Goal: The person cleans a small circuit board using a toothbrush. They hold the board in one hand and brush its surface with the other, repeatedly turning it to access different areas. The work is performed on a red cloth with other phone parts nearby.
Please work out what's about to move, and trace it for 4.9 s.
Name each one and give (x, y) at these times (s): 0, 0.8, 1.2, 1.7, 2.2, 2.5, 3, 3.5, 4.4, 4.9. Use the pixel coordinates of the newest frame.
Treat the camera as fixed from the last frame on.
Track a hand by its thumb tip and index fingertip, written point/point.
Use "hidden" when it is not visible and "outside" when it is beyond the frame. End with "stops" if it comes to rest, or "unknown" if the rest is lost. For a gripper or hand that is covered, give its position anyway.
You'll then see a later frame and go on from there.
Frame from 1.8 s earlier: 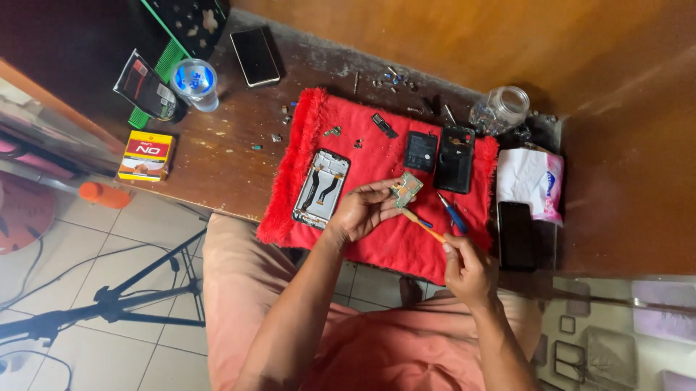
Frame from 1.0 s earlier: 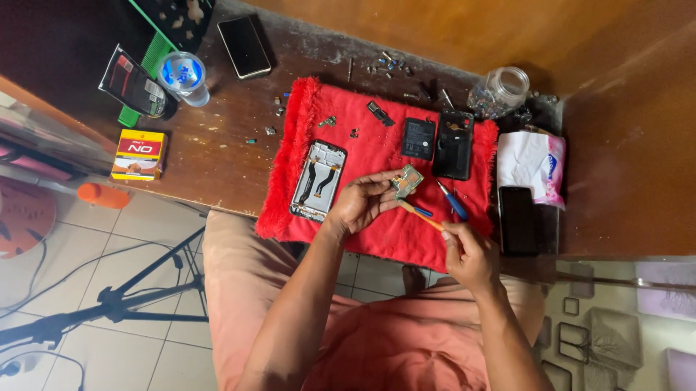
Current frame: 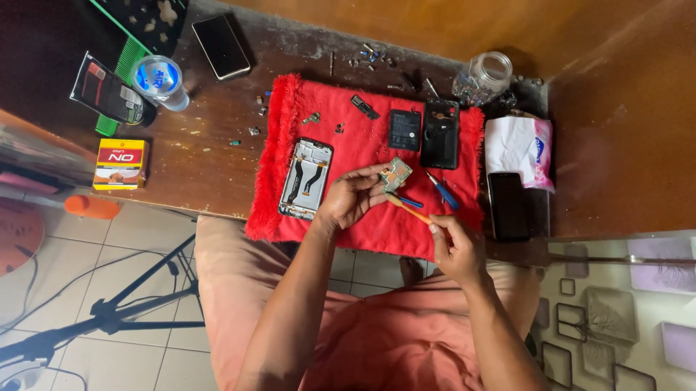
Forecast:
orange toothbrush: (415, 214) (411, 213) (419, 207) (431, 195) (442, 194) (440, 191) (415, 212) (420, 207) (431, 201) (418, 211)
left hand: (376, 177)/(389, 166) (374, 180)/(385, 170) (378, 177)/(392, 167) (380, 179)/(393, 168) (379, 179)/(394, 168) (380, 179)/(395, 169) (392, 186)/(382, 150) (391, 186)/(390, 167) (390, 184)/(391, 172) (388, 181)/(392, 171)
right hand: (433, 225)/(428, 221) (429, 223)/(424, 221) (437, 218)/(432, 215) (450, 211)/(445, 206) (458, 212)/(452, 206) (456, 210)/(452, 204) (432, 225)/(428, 219) (439, 220)/(434, 214) (451, 215)/(445, 212) (436, 221)/(431, 218)

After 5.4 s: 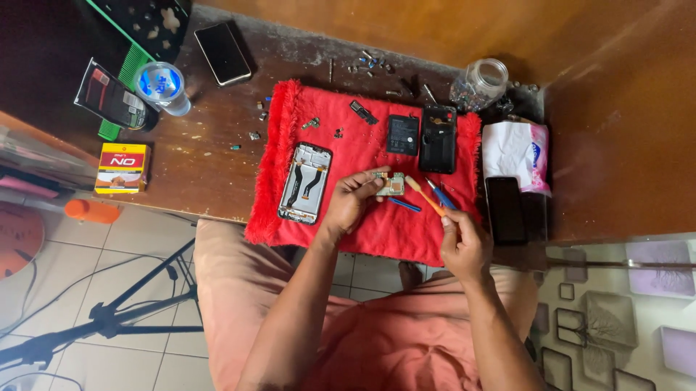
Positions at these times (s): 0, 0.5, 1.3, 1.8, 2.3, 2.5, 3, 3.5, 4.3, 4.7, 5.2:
orange toothbrush: (430, 201) (425, 202) (412, 211) (426, 200) (430, 197) (420, 202) (429, 198) (417, 208) (406, 207) (409, 206) (418, 195)
right hand: (447, 218)/(442, 213) (441, 218)/(436, 214) (432, 223)/(427, 219) (442, 214)/(437, 212) (443, 212)/(439, 208) (435, 217)/(431, 212) (444, 213)/(440, 208) (432, 220)/(426, 216) (424, 219)/(419, 217) (427, 219)/(422, 216) (433, 210)/(429, 205)

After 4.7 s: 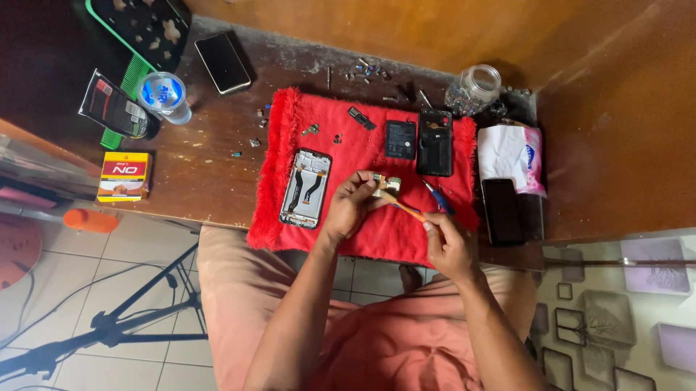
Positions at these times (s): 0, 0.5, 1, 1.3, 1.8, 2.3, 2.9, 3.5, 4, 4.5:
orange toothbrush: (409, 210) (417, 198) (402, 204) (395, 212) (397, 200) (400, 197) (403, 199) (396, 199) (393, 194) (392, 191)
right hand: (426, 223)/(422, 219) (433, 213)/(428, 208) (410, 221)/(409, 216) (406, 230)/(405, 225) (405, 220)/(404, 214) (410, 217)/(408, 212) (415, 219)/(413, 212) (408, 216)/(406, 210) (405, 211)/(402, 205) (402, 208)/(399, 203)

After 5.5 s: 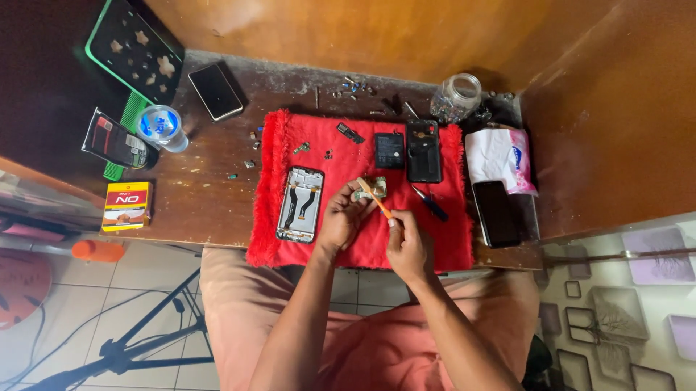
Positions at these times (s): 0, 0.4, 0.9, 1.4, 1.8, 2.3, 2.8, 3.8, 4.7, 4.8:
orange toothbrush: (381, 205) (382, 205) (381, 216) (381, 216) (380, 217) (389, 207) (381, 211) (377, 225) (413, 197) (412, 196)
left hand: (366, 199)/(367, 179) (367, 197)/(369, 178) (369, 203)/(366, 174) (371, 212)/(370, 172) (371, 216)/(369, 177) (368, 222)/(372, 177) (364, 226)/(370, 180) (360, 222)/(368, 174) (367, 201)/(368, 174) (367, 201)/(370, 175)
right hand: (391, 220)/(390, 216) (393, 219)/(391, 214) (395, 231)/(392, 226) (396, 233)/(391, 228) (395, 233)/(391, 228) (400, 223)/(398, 217) (392, 227)/(389, 221) (388, 239)/(386, 233) (421, 215)/(421, 208) (409, 212)/(421, 204)

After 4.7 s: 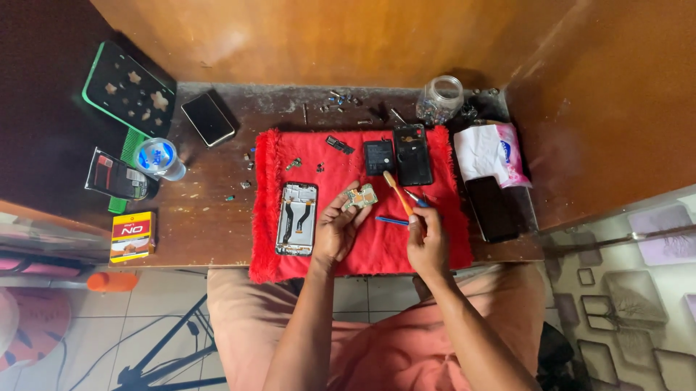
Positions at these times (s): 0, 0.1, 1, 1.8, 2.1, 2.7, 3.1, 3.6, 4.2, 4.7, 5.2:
orange toothbrush: (403, 201) (402, 200) (362, 215) (370, 219) (383, 213) (376, 218) (375, 218) (386, 209) (374, 220) (384, 210) (394, 204)
left hand: (357, 209)/(357, 182) (357, 209)/(358, 184) (359, 203)/(361, 182) (342, 203)/(351, 177) (347, 218)/(357, 180) (354, 216)/(357, 179) stops
right hand: (414, 217)/(413, 211) (401, 216)/(412, 207) (370, 208)/(370, 206) (376, 230)/(384, 229) (390, 225)/(396, 228) (381, 229)/(389, 228) (380, 229)/(387, 229) (393, 221)/(400, 222) (378, 230)/(387, 230) (388, 221)/(397, 221) (400, 216)/(407, 218)

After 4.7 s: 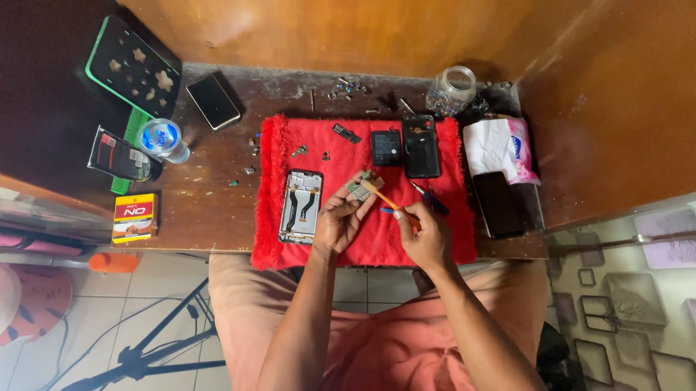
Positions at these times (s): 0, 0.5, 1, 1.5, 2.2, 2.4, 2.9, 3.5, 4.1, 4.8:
orange toothbrush: (389, 202) (400, 196) (405, 195) (404, 201) (393, 210) (392, 207) (392, 211) (392, 204) (394, 189) (387, 205)
left hand: (361, 205)/(365, 171) (361, 206)/(365, 173) (361, 206)/(365, 172) (353, 193)/(363, 172) stops
right hand: (393, 213)/(402, 213) (405, 209)/(412, 211) (413, 208)/(420, 209) (410, 212)/(416, 211) (399, 219)/(404, 221) (396, 219)/(404, 219) (396, 224)/(404, 226) (397, 216)/(403, 219) (399, 204)/(407, 208) (392, 217)/(400, 219)

